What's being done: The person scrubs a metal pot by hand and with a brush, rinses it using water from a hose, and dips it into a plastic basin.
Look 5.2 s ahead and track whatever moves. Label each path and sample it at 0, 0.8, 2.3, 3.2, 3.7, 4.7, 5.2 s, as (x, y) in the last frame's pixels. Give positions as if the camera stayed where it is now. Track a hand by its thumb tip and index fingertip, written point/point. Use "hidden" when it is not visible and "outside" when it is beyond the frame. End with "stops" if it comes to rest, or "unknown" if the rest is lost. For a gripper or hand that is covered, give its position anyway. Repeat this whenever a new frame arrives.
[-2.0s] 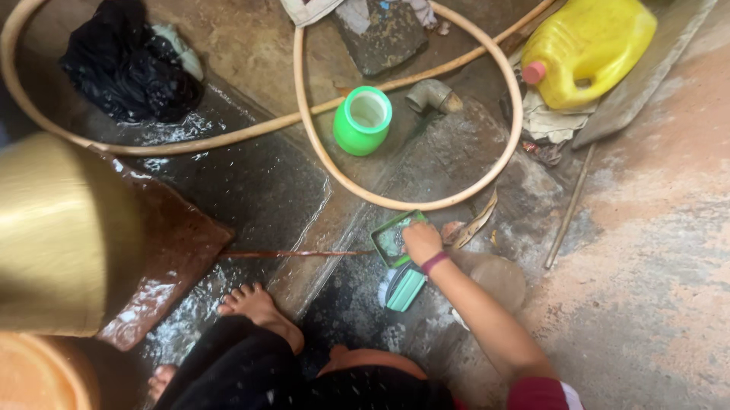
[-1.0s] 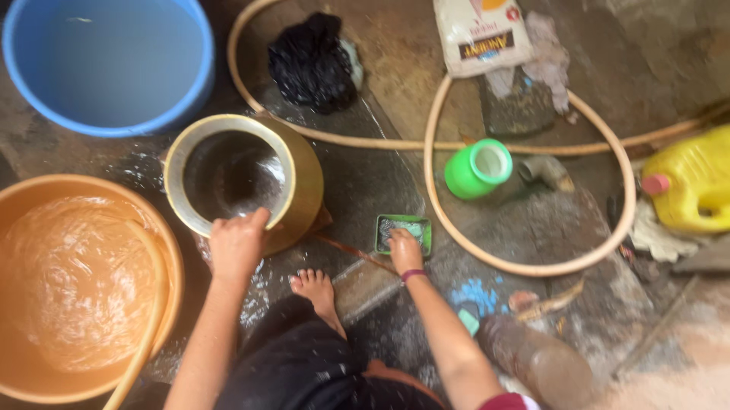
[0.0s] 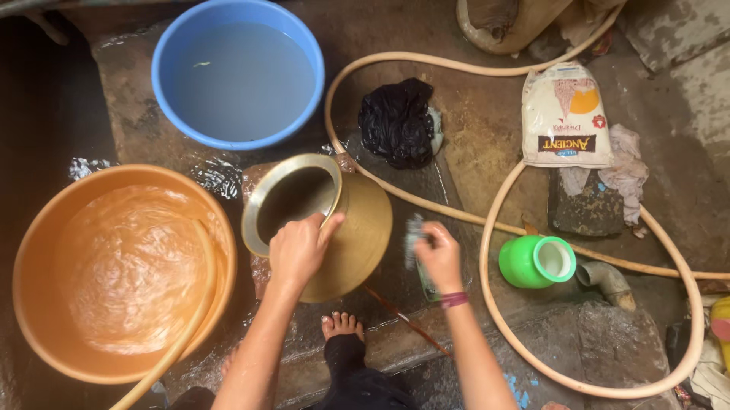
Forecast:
brass pot: (319, 228) (304, 234) (299, 231) (308, 234) (312, 268) (317, 233) (314, 230)
left hand: (339, 215)/(321, 233) (299, 202)/(303, 234) (313, 216)/(303, 233) (296, 224)/(299, 196) (291, 240)/(292, 223) (302, 231)/(304, 204) (295, 227)/(295, 201)
right hand: (415, 239)/(419, 233) (315, 166)/(308, 171) (311, 185)/(315, 172) (299, 216)/(295, 176) (298, 268)/(273, 205) (301, 222)/(289, 165) (307, 175)/(311, 172)

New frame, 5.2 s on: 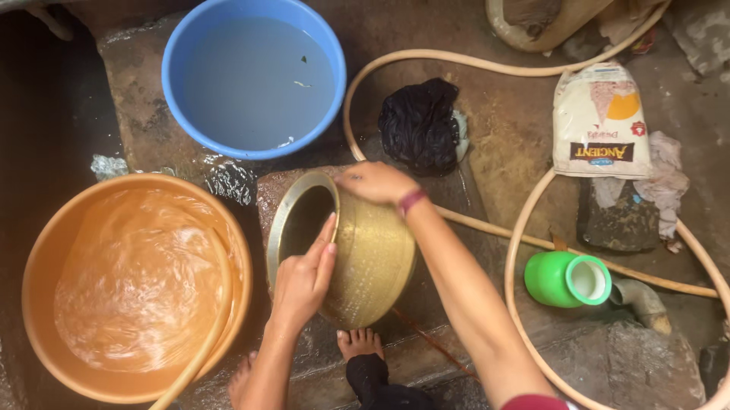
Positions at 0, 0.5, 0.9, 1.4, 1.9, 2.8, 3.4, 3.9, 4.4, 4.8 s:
brass pot: (342, 248) (341, 274) (335, 258) (332, 241) (344, 265) (339, 246) (347, 248) (355, 240) (368, 232) (367, 241)
small scrubbing pad: hidden hidden (331, 217) hidden hidden (466, 271) (461, 278) hidden hidden hidden
left hand: (323, 246)/(322, 217) (302, 251)/(314, 237) (324, 247)/(328, 263) (298, 229)/(304, 254) (294, 264)/(297, 291) (370, 282)/(345, 276) (312, 253)/(281, 232) (380, 243)/(398, 217) (419, 235)/(420, 224) (415, 228)/(416, 216)
right hand: (335, 190)/(338, 185) (322, 288)/(302, 225) (326, 249)/(315, 190) (356, 163)/(342, 163) (373, 186)/(355, 189) (466, 273)/(476, 261) (464, 294)/(464, 284) (403, 277)/(396, 260) (362, 272)/(353, 255) (367, 297)/(366, 283)

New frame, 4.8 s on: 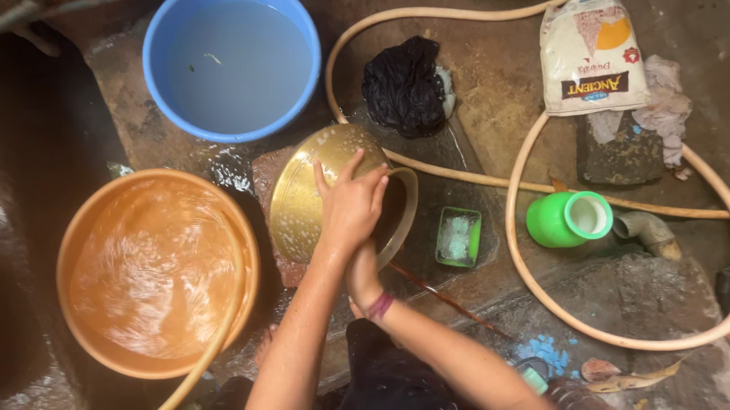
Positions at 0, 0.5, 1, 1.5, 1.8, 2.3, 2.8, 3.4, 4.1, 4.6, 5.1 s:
brass pot: (340, 198) (343, 196) (343, 191) (342, 189) (354, 185) (357, 174) (355, 182) (337, 190) (344, 195) stops
left hand: (384, 179)/(386, 169) (377, 170)/(383, 158) (368, 185)/(394, 159) (365, 171)/(385, 146) (355, 189)/(368, 139) (367, 187)/(388, 149) (372, 180)/(389, 148) (359, 186)/(386, 151) (403, 189)/(403, 178) (389, 188)/(394, 177) (394, 193)/(399, 181)
right hand: (352, 255)/(352, 243) (344, 268)/(348, 241) (364, 267)/(351, 246) (349, 246)/(353, 232) (350, 233)/(358, 217) (351, 243)/(349, 237) (360, 245)/(368, 228) (392, 226)/(377, 221) (361, 184)/(347, 179) (337, 226)/(329, 204) (338, 228)/(334, 202)

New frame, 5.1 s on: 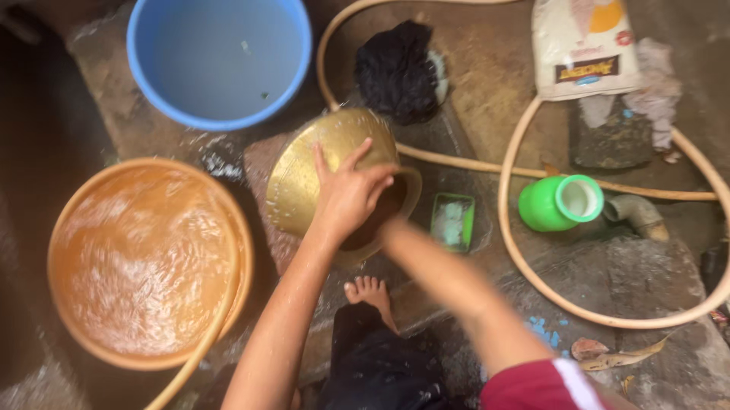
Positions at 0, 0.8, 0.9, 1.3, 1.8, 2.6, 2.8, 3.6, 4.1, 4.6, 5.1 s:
brass pot: (342, 187) (343, 186) (343, 188) (346, 185) (347, 181) (321, 182) (312, 181) (317, 176) (316, 180) (313, 173) (306, 179)
left hand: (388, 180)/(394, 167) (391, 180)/(395, 168) (386, 179)/(391, 166) (386, 180)/(390, 167) (396, 179)/(400, 167) (350, 176)/(358, 142) (335, 177)/(360, 156) (357, 185)/(375, 171) (357, 182)/(373, 168) (348, 181)/(366, 165) (348, 179)/(365, 166)
right hand: (335, 218)/(330, 191) (340, 225)/(338, 193) (357, 215)/(358, 184) (351, 243)/(345, 208) (343, 231)/(340, 202) (314, 261)/(315, 226) (340, 253)/(329, 212) (330, 203)/(332, 168) (306, 213)/(305, 193) (304, 211)/(301, 191) (293, 231)/(299, 192)

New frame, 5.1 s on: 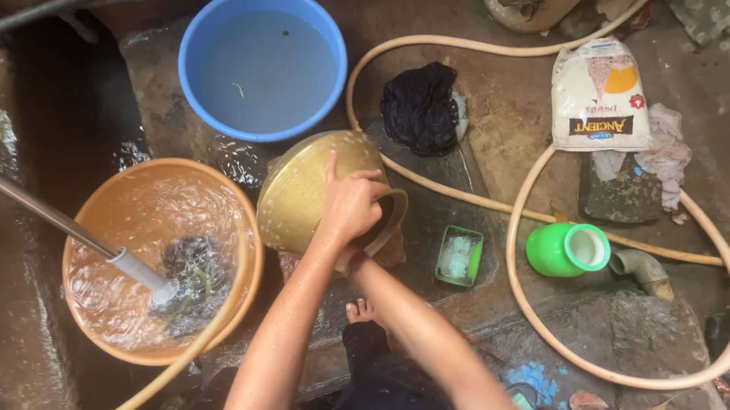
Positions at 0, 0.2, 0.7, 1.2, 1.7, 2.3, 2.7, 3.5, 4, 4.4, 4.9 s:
brass pot: (330, 197) (328, 195) (327, 202) (318, 221) (319, 213) (320, 212) (325, 207) (322, 210) (335, 206) (336, 216) (338, 212)
left hand: (368, 202)/(385, 192) (362, 196)/(380, 183) (361, 200)/(378, 183) (355, 207)/(374, 191) (355, 204)/(376, 193) (359, 207)/(378, 196) (361, 210)/(384, 199) (343, 201)/(367, 187) (323, 209)/(333, 182) (301, 228)/(287, 198) (306, 221)/(292, 191)
right hand: (309, 245)/(320, 209) (328, 259)/(324, 227) (321, 272)/(325, 243) (340, 278)/(331, 247) (326, 265)/(318, 236) (333, 230)/(327, 213) (323, 250)/(313, 241) (332, 216)/(325, 207) (317, 222)/(312, 211) (327, 229)/(323, 219) (349, 226)/(351, 215)

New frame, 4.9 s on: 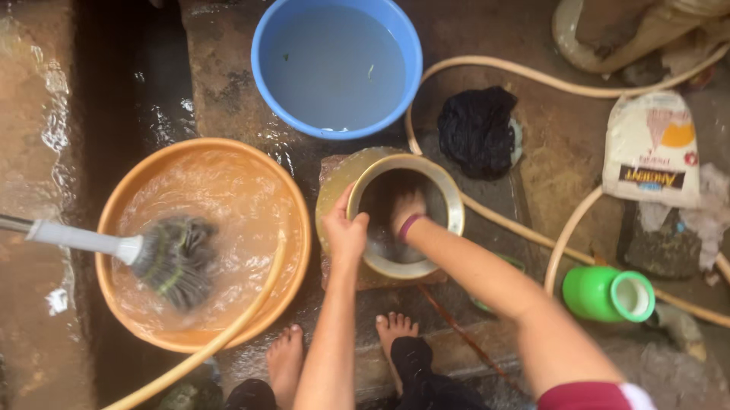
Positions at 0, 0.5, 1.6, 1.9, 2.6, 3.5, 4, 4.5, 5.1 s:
brass pot: (391, 214) (397, 220) (397, 213) (405, 216) (407, 215) (417, 218) (429, 220) (431, 224) (436, 219)
left hand: (358, 218)/(349, 185) (377, 215)/(377, 183) (380, 213)/(386, 179) (381, 213)/(387, 180) (384, 215)/(388, 182) (403, 219)/(417, 188) (420, 219)/(439, 189) (427, 225)/(447, 197) (422, 226)/(439, 195)
right hand: (384, 227)/(385, 216) (396, 245)/(401, 217) (385, 246)/(380, 234) (383, 237)/(378, 226) (386, 218)/(381, 206) (372, 218)/(367, 201) (407, 250)/(400, 231) (429, 232)/(422, 213) (394, 231)/(391, 212)

